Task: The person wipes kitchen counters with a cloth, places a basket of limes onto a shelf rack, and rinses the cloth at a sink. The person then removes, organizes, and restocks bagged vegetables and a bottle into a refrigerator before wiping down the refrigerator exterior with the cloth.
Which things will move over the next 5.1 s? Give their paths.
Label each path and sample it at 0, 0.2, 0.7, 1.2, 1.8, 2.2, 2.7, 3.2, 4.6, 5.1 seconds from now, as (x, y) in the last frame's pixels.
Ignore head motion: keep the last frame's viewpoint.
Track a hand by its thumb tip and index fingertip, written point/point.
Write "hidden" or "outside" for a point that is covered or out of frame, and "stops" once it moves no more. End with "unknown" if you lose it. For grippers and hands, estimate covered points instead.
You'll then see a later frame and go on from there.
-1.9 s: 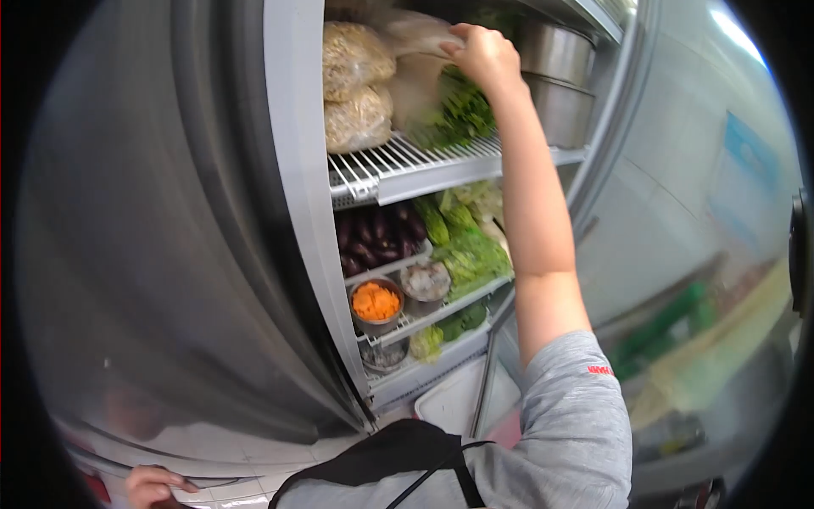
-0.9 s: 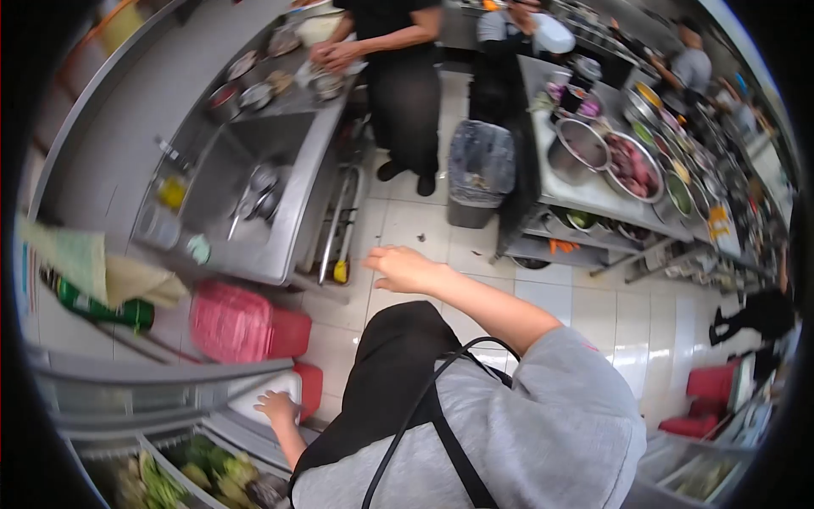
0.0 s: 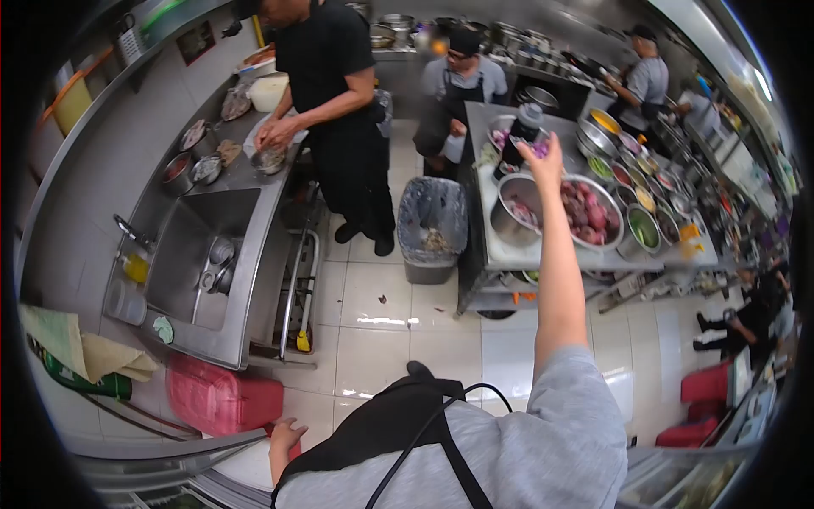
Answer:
black bottle with gray cap: (520, 139) (519, 137) (425, 174) (150, 333) hidden hidden hidden hidden hidden hidden
glass refrigerator door: (140, 458) (140, 458) (140, 458) (140, 458) (140, 458) (140, 458) (140, 458) (109, 447) (77, 367) (77, 367)
light green cloth: (163, 330) (163, 330) (163, 330) (163, 330) (163, 330) (163, 330) (163, 330) (163, 330) (161, 325) (170, 293)
left hand: (307, 429)/(295, 419) (312, 424)/(299, 419) (326, 421)/(313, 419) (352, 494)/(351, 498) outside outside outside outside (169, 324)/(156, 319) (167, 300)/(165, 298)
right hand: (518, 148)/(552, 135) (515, 115)/(550, 112) (469, 84)/(510, 62) (127, 300)/(109, 208) unknown

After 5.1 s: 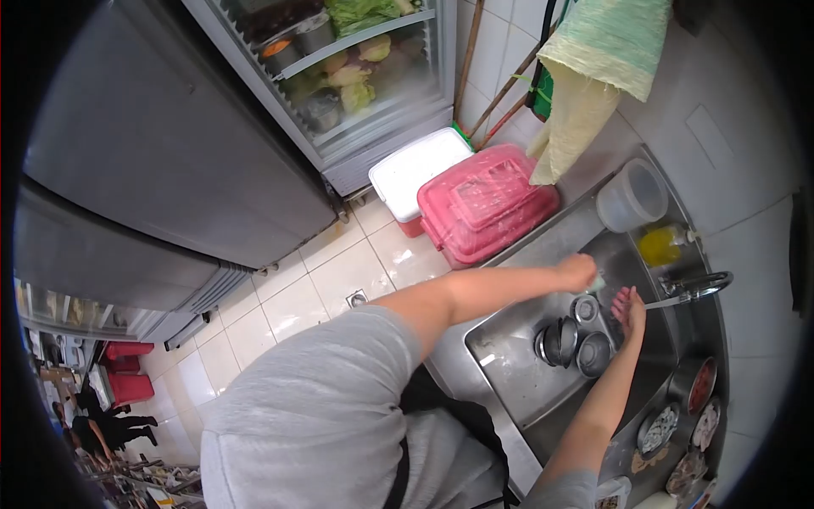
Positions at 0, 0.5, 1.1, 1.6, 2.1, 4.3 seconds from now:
light green cloth: (594, 280) (621, 316) (640, 311) (641, 313) (633, 311) (329, 242)
left hand: (579, 281)/(585, 280) (638, 314)/(638, 298) (653, 305)/(653, 300) (659, 302)/(654, 306) (657, 308)/(654, 301) (303, 226)/(303, 223)
right hand: (631, 286)/(625, 286) (661, 304)/(656, 301) (633, 324)/(644, 315) (640, 321)/(662, 321) (632, 309)/(640, 312) (560, 333)/(565, 329)

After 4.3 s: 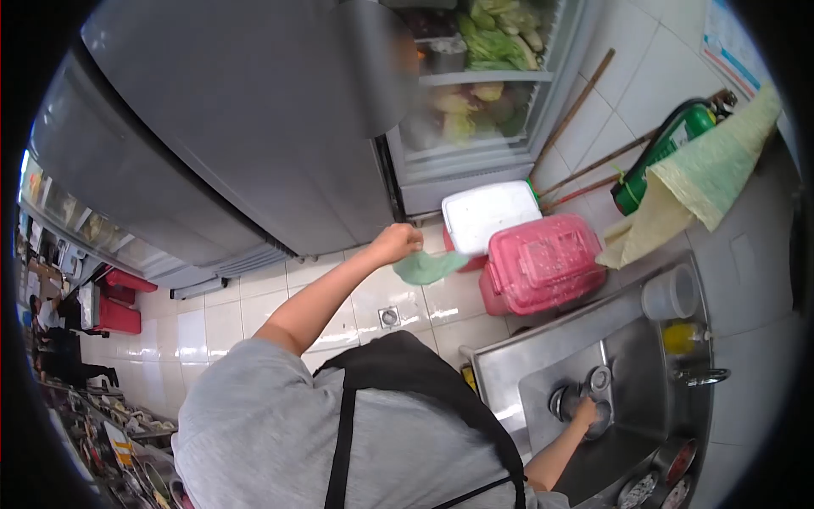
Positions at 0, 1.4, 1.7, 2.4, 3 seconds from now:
light green cloth: (427, 266) outside outside outside (455, 43)
left hand: (419, 247)/(419, 243) (313, 214)/(310, 211) (264, 296)/(261, 297) (245, 274)/(245, 276) (275, 227)/(274, 229)
right hand: (590, 392)/(593, 390) outside outside outside (466, 40)/(490, 36)

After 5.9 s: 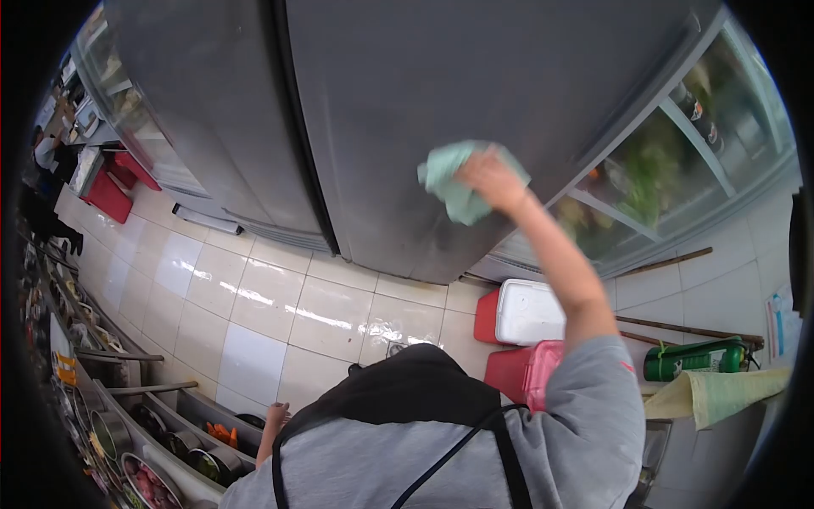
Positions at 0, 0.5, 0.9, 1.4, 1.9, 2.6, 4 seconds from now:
light green cloth: (466, 178) (421, 182) (388, 185) (410, 54) (600, 45) (571, 184) (269, 173)

